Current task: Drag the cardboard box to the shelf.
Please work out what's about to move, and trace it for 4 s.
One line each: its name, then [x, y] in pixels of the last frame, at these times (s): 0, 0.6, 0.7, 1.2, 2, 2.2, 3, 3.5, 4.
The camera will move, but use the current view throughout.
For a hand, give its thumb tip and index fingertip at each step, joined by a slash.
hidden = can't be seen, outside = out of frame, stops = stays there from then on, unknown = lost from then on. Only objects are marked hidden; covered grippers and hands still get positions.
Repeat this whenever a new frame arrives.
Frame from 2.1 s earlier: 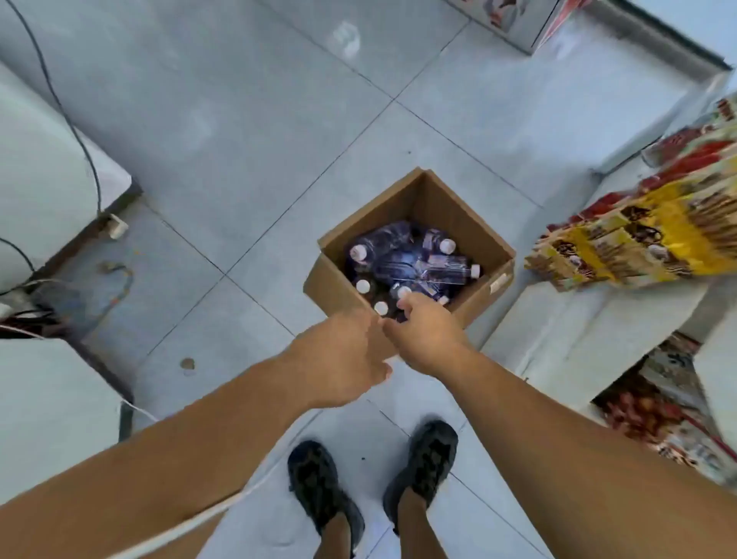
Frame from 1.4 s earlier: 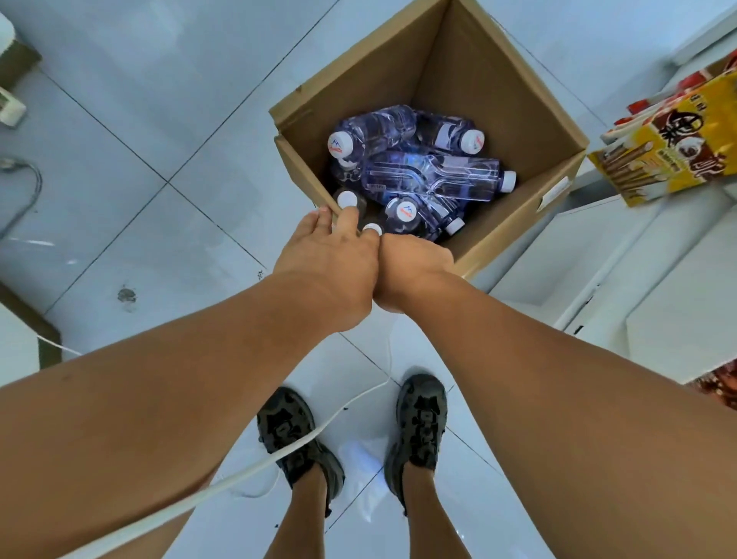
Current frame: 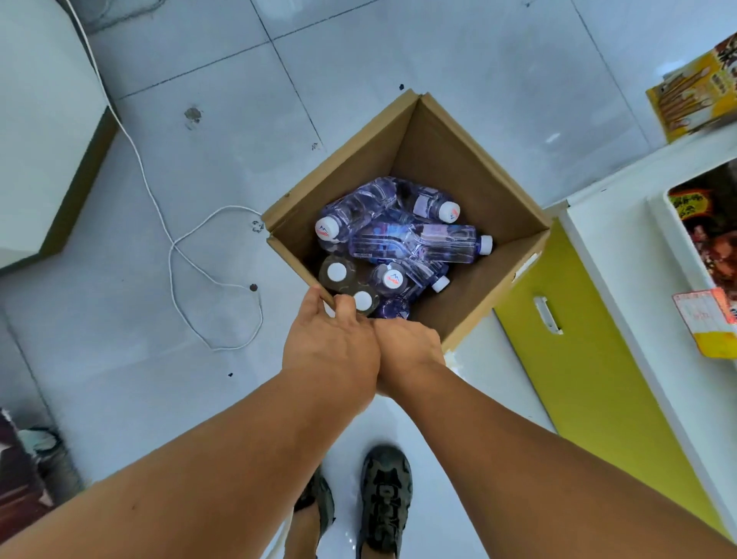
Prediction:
open cardboard box: [405, 231] [386, 357] [387, 379] [400, 498] outside outside outside outside outside
left hand: [353, 354]/[362, 307] [350, 501]/[363, 430] [356, 528]/[370, 452] outside outside outside outside outside outside
right hand: [369, 354]/[359, 340] [377, 468]/[372, 474] [383, 491]/[378, 497] outside outside outside outside outside outside

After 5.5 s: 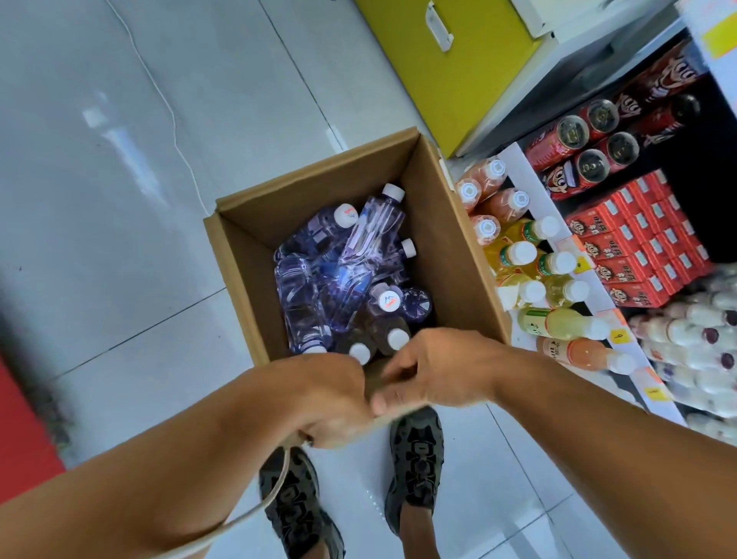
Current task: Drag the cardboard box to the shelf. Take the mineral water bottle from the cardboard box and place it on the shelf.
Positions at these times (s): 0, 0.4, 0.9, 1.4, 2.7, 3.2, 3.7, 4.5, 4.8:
small white-capped Ganten water bottle: [302, 309] [316, 304] [334, 297] [326, 311] hidden hidden hidden hidden hidden
left hand: [344, 412]/[338, 408] [318, 301]/[311, 250] [335, 352]/[343, 275] outside/[250, 493] unknown
right hand: [363, 407]/[372, 390] [310, 332]/[305, 326] [324, 327]/[328, 331] [318, 330]/[338, 337] unknown

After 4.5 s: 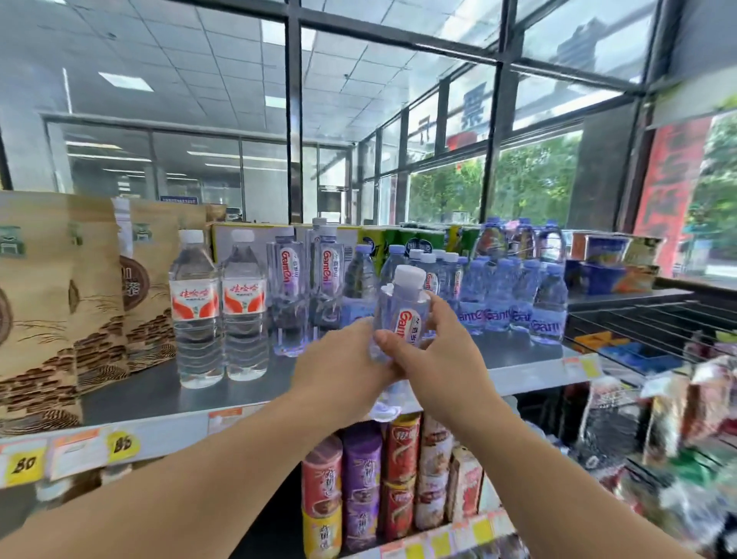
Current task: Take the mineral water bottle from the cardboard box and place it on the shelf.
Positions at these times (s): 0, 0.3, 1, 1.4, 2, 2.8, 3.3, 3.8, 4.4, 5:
small white-capped Ganten water bottle: [398, 340] [460, 304] [458, 305] [462, 295] stops
left hand: [415, 359]/[386, 350] [448, 345]/[424, 307] [440, 337]/[424, 309] [400, 376]/[397, 366] outside unknown
right hand: [377, 330]/[402, 295] [450, 293]/[474, 277] [455, 292]/[462, 284] [397, 330]/[394, 325] outside outside outside outside unknown

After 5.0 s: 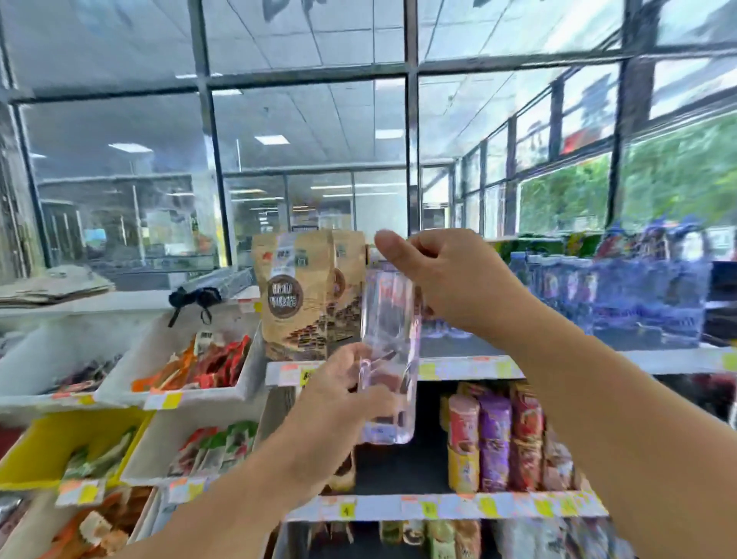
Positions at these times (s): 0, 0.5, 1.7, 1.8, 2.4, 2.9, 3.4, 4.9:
small white-capped Ganten water bottle: [389, 346] [505, 305] [556, 300] stops
left hand: [409, 411]/[404, 362] [500, 346]/[528, 340] [527, 339]/[514, 327] [526, 337]/[513, 324] [519, 330]/[509, 320] [445, 453]/[430, 468] outside outside
right hand: [374, 232]/[426, 278] [494, 280]/[502, 239] [549, 292]/[576, 280] [547, 292]/[575, 278] [550, 293]/[576, 276] [421, 407]/[425, 413] outside outside

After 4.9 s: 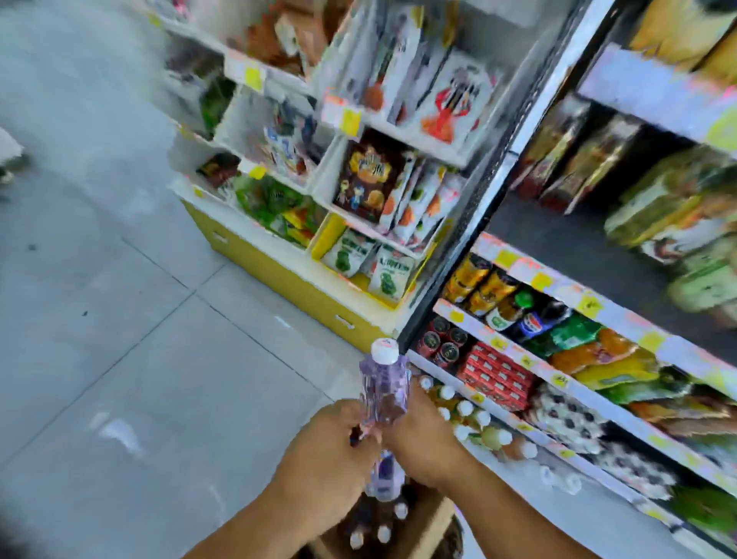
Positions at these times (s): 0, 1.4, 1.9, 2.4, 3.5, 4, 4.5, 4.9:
tall white-capped Ganten water bottle: hidden hidden hidden hidden hidden [360, 463] [364, 464] [370, 445]

